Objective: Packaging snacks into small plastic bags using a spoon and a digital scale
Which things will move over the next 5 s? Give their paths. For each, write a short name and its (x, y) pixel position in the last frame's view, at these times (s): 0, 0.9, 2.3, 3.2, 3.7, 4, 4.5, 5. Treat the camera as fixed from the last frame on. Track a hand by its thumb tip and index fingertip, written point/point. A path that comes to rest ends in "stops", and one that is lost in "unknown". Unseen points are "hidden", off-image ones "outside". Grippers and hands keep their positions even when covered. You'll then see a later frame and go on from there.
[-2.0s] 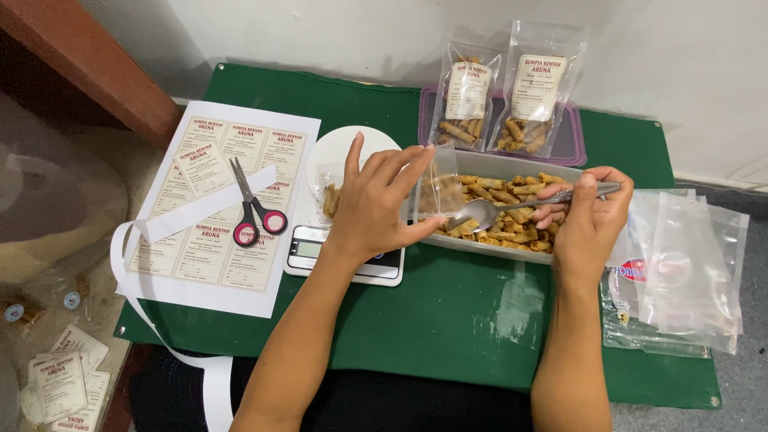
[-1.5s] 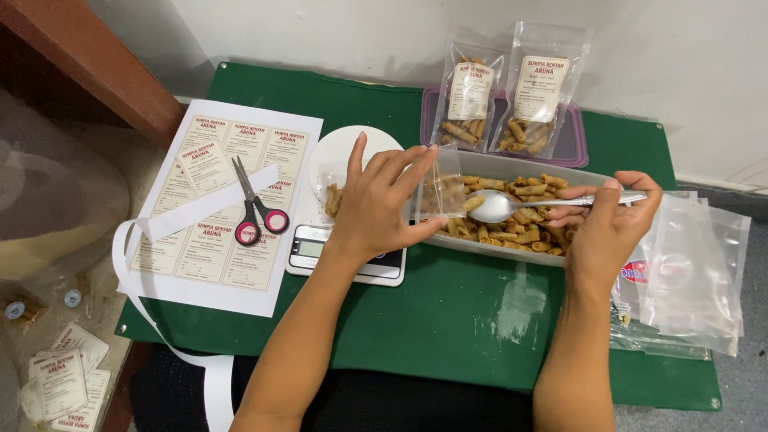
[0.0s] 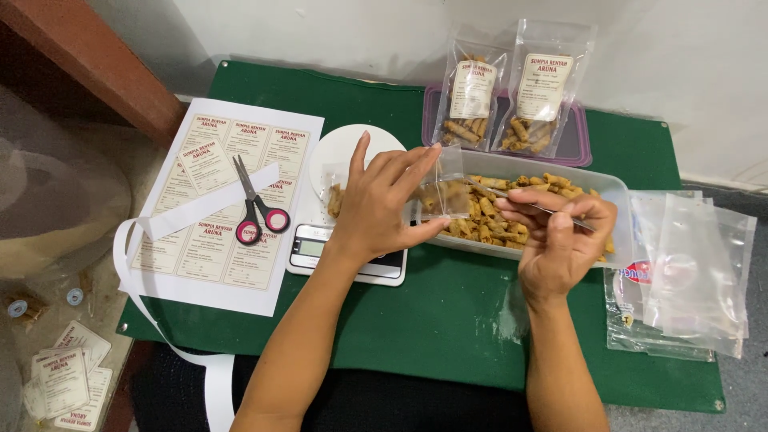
metal spoon: (528, 203) (532, 195) (519, 200) (529, 188) (526, 188) (523, 189) (519, 200) (559, 195)
right hand: (569, 213)/(577, 211) (584, 197)/(588, 193) (567, 209)/(568, 200) (576, 184)/(575, 176) (572, 183)/(567, 179) (581, 183)/(572, 182) (572, 186)/(576, 177) (619, 192)/(628, 188)

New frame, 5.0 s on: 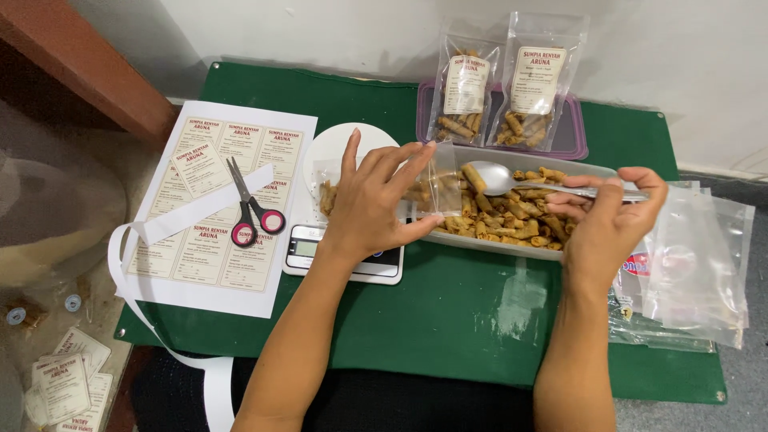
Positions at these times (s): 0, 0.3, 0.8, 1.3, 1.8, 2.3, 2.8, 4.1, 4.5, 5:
metal spoon: (554, 187) (569, 190) (513, 192) (497, 197) (497, 193) (479, 196) (480, 194) (539, 169) (585, 133) (547, 161)
unlabeled clear plastic snack bag: (386, 184) (387, 184) (385, 184) (386, 184) (388, 185) (396, 191) (422, 192) (441, 171) (440, 161) (443, 160)
left hand: (441, 217)/(433, 147) (441, 217)/(433, 148) (442, 216)/(432, 147) (442, 216)/(432, 143) (443, 214)/(431, 142) (450, 221)/(444, 152) (410, 181)/(411, 128) (378, 143)/(385, 150) (375, 146)/(391, 138) (392, 168)/(396, 140)
right hand: (615, 183)/(624, 179) (627, 189)/(642, 182) (553, 192)/(557, 190) (547, 205)/(546, 201) (548, 201)/(547, 199) (508, 189)/(499, 186) (518, 182)/(528, 173) (591, 174)/(596, 170) (655, 125)/(658, 113) (615, 151)/(622, 146)

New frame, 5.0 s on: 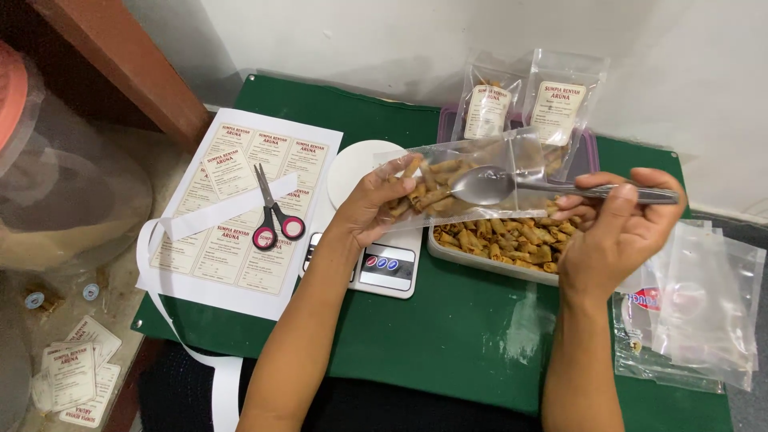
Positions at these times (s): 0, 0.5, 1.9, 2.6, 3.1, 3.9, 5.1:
metal spoon: (564, 188) (589, 191) (610, 194) (606, 192) (614, 196) (578, 187) (558, 198)
unlabeled clear plastic snack bag: (462, 180) (464, 180) (460, 179) (455, 175) (454, 179) (458, 184) (428, 170)
left hand: (414, 184)/(418, 158) (416, 184)/(420, 158) (417, 184)/(421, 158) (410, 177)/(412, 153) (411, 182)/(415, 156) (411, 184)/(416, 158) (387, 171)/(387, 150)
right hand: (630, 184)/(637, 179) (661, 192)/(665, 193) (682, 202)/(685, 206) (674, 192)/(681, 199) (692, 195)/(708, 189) (630, 198)/(650, 197) (591, 184)/(604, 187)

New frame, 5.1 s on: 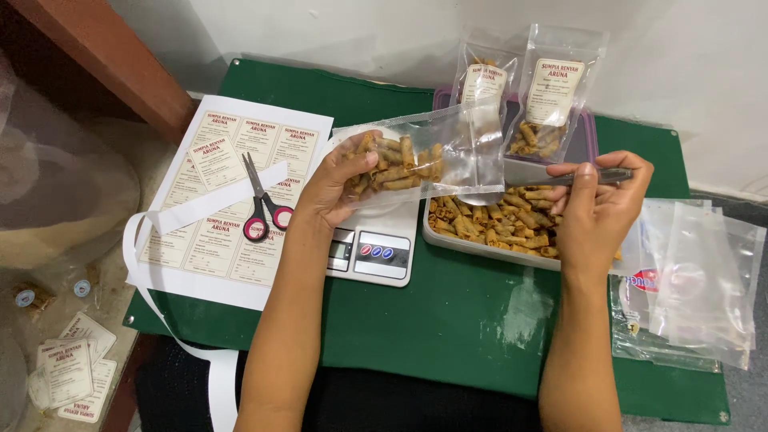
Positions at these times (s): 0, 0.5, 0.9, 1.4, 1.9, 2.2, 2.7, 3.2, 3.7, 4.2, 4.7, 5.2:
metal spoon: (554, 180) (527, 188) (525, 192) (591, 188) (544, 184) (531, 186) (539, 188) (617, 186) (566, 181) (570, 181) (572, 181) (589, 178)
unlabeled clear plastic snack bag: (420, 155) (423, 155) (423, 156) (421, 159) (423, 159) (422, 160) (421, 163) (417, 167) (430, 179) (427, 170) (429, 171) (426, 165)
left hand: (377, 157)/(377, 135) (378, 163)/(379, 137) (377, 162)/(379, 137) (380, 158)/(374, 138) (377, 163)/(375, 138) (378, 163)/(378, 139) (385, 163)/(382, 139) (382, 165)/(376, 142) (394, 167)/(394, 147) (389, 161)/(391, 143) (388, 162)/(389, 142) (384, 158)/(386, 138)
right hand: (589, 165)/(602, 167) (568, 166)/(575, 162) (567, 171)/(581, 165) (640, 181)/(662, 175) (592, 166)/(600, 163) (574, 165)/(582, 160) (585, 170)/(600, 164) (680, 177)/(698, 186) (623, 167)/(638, 175) (636, 168)/(649, 181) (628, 170)/(644, 183) (660, 173)/(674, 190)

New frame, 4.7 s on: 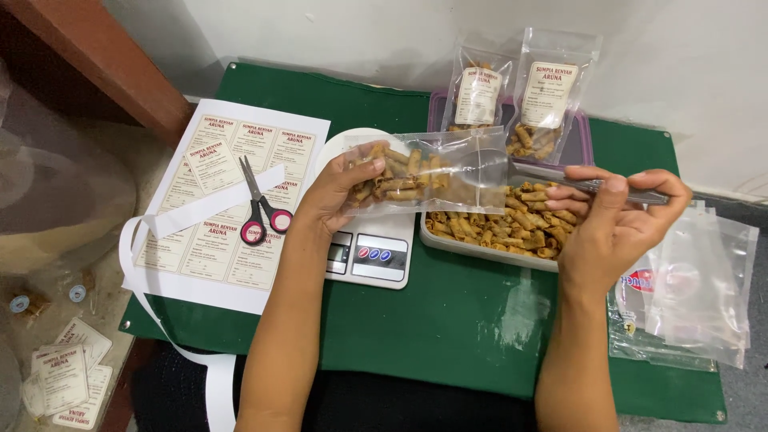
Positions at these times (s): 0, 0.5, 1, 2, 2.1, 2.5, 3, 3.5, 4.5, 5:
metal spoon: (566, 182) (583, 179) (548, 177) (535, 192) (529, 191) (523, 189) (616, 187) (567, 180) (624, 185) (509, 181)
unlabeled clear plastic snack bag: (425, 173) (422, 167) (420, 162) (421, 163) (421, 162) (421, 162) (422, 167) (430, 174) (419, 157) (420, 153)
right hand: (621, 171)/(637, 183) (652, 174)/(666, 190) (588, 164)/(597, 166) (581, 173)/(589, 166) (574, 174)/(583, 166) (567, 172)/(581, 166) (669, 182)/(691, 186) (624, 170)/(636, 178) (710, 193)/(718, 195) (544, 170)/(548, 170)

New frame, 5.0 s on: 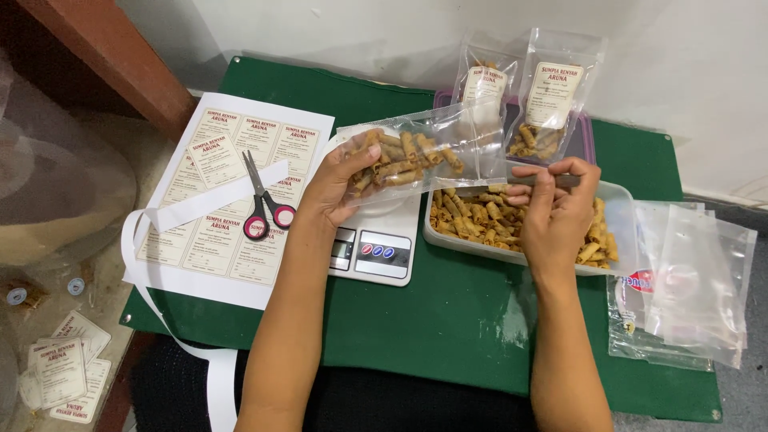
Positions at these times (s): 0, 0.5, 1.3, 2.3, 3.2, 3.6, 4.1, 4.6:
metal spoon: (514, 180) (519, 184) (519, 188) (553, 176) (505, 179) (515, 188) (569, 180) (601, 179)
unlabeled clear plastic snack bag: (425, 151) (426, 154) (426, 155) (428, 167) (423, 149) (422, 150) (423, 150) (426, 159)
left hand: (379, 153)/(381, 134) (384, 154)/(383, 135) (382, 154)/(381, 134) (392, 160)/(387, 140) (379, 151)/(378, 134) (379, 151)/(377, 133) (379, 149)/(376, 134) (388, 156)/(380, 138)
right hand: (549, 170)/(553, 170) (564, 170)/(569, 167) (563, 174)/(575, 172) (598, 173)/(610, 185) (534, 175)/(539, 179) (550, 176)/(560, 172) (609, 179)/(629, 177) (649, 180)/(674, 186)

